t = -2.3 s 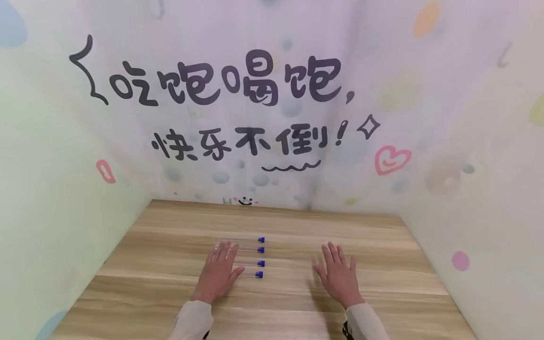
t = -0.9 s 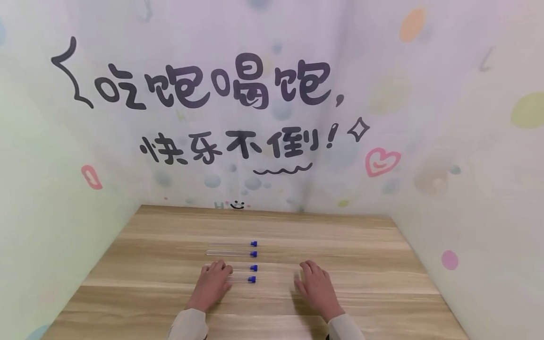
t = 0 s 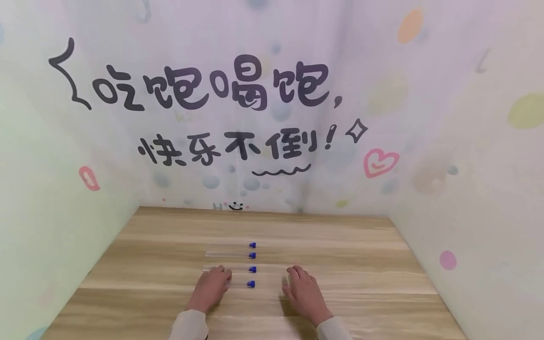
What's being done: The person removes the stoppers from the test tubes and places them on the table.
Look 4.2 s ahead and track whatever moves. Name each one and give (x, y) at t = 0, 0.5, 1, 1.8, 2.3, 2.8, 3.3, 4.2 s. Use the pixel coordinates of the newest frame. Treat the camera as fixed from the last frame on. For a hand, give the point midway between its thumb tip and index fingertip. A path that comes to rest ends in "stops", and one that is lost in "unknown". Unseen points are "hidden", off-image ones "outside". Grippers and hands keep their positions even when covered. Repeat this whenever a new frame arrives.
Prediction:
blue stopper: (251, 284) (252, 282) (258, 280) (269, 275) (273, 278) (277, 282) (278, 284) (279, 288)
clear test tube: (225, 282) (226, 282) (232, 280) (243, 274) (247, 276) (251, 279) (251, 282) (251, 286)
left hand: (228, 285) (227, 283) (233, 281) (245, 275) (248, 278) (252, 282) stops
right hand: (285, 277) (285, 279) (284, 277) (275, 274) (272, 280) (275, 284) (276, 286) (278, 291)

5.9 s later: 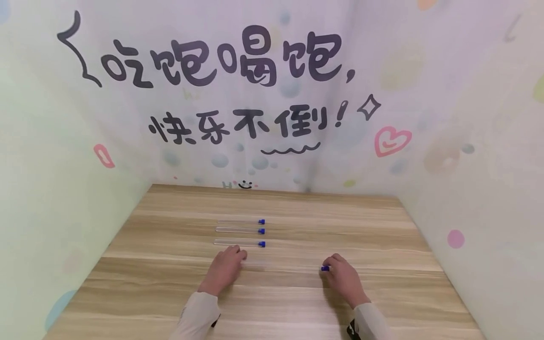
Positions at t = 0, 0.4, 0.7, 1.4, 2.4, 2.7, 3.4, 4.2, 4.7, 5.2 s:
blue stopper: (325, 269) (337, 271) (344, 273) (347, 276) stops
clear test tube: (242, 265) (235, 267) (231, 269) (230, 273) stops
left hand: (243, 263) (236, 266) (232, 269) (232, 274) (231, 274) (233, 271) (232, 256) (239, 251) (239, 248) (239, 245)
right hand: (323, 270) (336, 272) (342, 275) (345, 279) (342, 278) (339, 275) (332, 266) (310, 256) (299, 251) (294, 250)

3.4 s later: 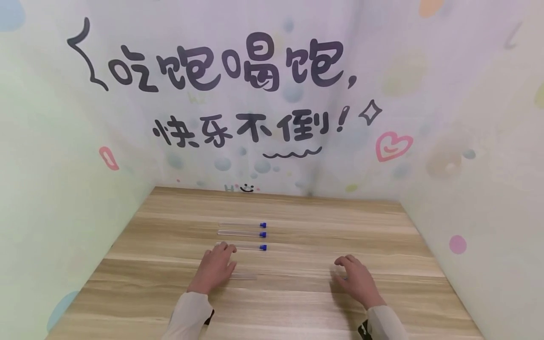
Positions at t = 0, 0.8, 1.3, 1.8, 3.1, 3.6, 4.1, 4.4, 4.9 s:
blue stopper: (264, 247) (264, 247) (264, 247) (264, 247) (264, 247) (264, 252) (271, 250) (279, 249) (286, 250)
clear test tube: (238, 246) (238, 246) (238, 246) (238, 246) (238, 246) (240, 250) (247, 249) (255, 247) (262, 248)
left hand: (234, 258) (241, 254) (241, 251) (241, 248) (239, 244) (240, 248) (246, 247) (253, 246) (260, 248)
right hand: (333, 270) (312, 260) (300, 255) (295, 253) (287, 252) stops

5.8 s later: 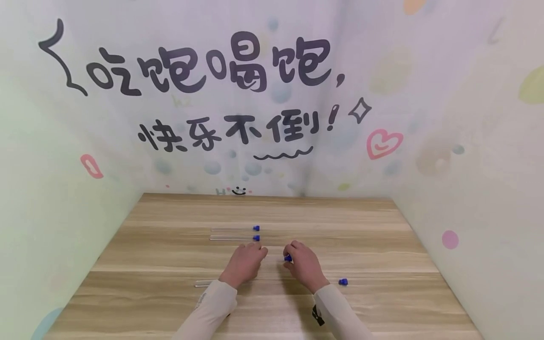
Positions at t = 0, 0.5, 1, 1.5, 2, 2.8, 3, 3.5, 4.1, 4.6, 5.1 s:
blue stopper: (288, 258) (287, 260) (287, 262) (287, 264) (287, 264) (290, 262) (291, 261) (290, 262) (296, 258) (310, 255) (321, 256)
clear test tube: (262, 258) (261, 260) (260, 261) (260, 262) (260, 262) (264, 262) (265, 262) (262, 261) (254, 259) (245, 257) (238, 258)
left hand: (259, 258) (258, 261) (258, 263) (257, 262) (258, 261) (260, 261) (261, 262) (259, 259) (252, 255) (245, 253) (238, 254)
right hand: (283, 260) (283, 262) (283, 266) (283, 268) (283, 267) (287, 264) (288, 263) (286, 264) (293, 260) (308, 257) (317, 258)

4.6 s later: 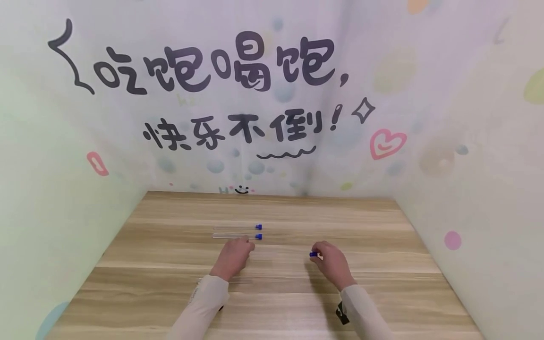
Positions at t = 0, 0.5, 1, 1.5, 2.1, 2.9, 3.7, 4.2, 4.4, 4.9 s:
blue stopper: (313, 254) (323, 255) (336, 255) (340, 259) stops
clear test tube: (247, 255) (241, 256) (233, 256) (230, 256) stops
left hand: (248, 252) (240, 252) (232, 252) (228, 253) (226, 255) (226, 258) (231, 255) (234, 242) (235, 240) (237, 234)
right hand: (311, 256) (320, 257) (333, 257) (337, 262) (336, 264) (337, 264) (334, 260) (325, 253) (316, 249) (300, 244)

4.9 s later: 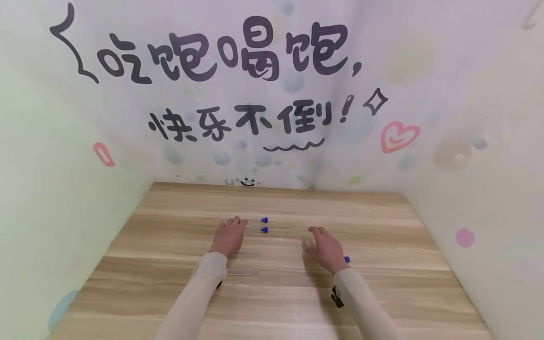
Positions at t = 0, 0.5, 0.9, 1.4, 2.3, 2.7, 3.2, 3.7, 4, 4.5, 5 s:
blue stopper: (264, 230) (264, 230) (265, 231) (268, 230) (286, 235) (290, 236) (292, 236) (293, 238) (293, 242) (295, 239) (296, 237)
clear test tube: (241, 229) (241, 229) (242, 231) (245, 232) (263, 234) (266, 234) stops
left hand: (243, 228) (242, 229) (244, 232) (245, 231) (262, 233) (265, 233) stops
right hand: (307, 239) (293, 236) (287, 234) (286, 233) (286, 234) (286, 236) (290, 238) (291, 241) (292, 244) (292, 242) (294, 239)

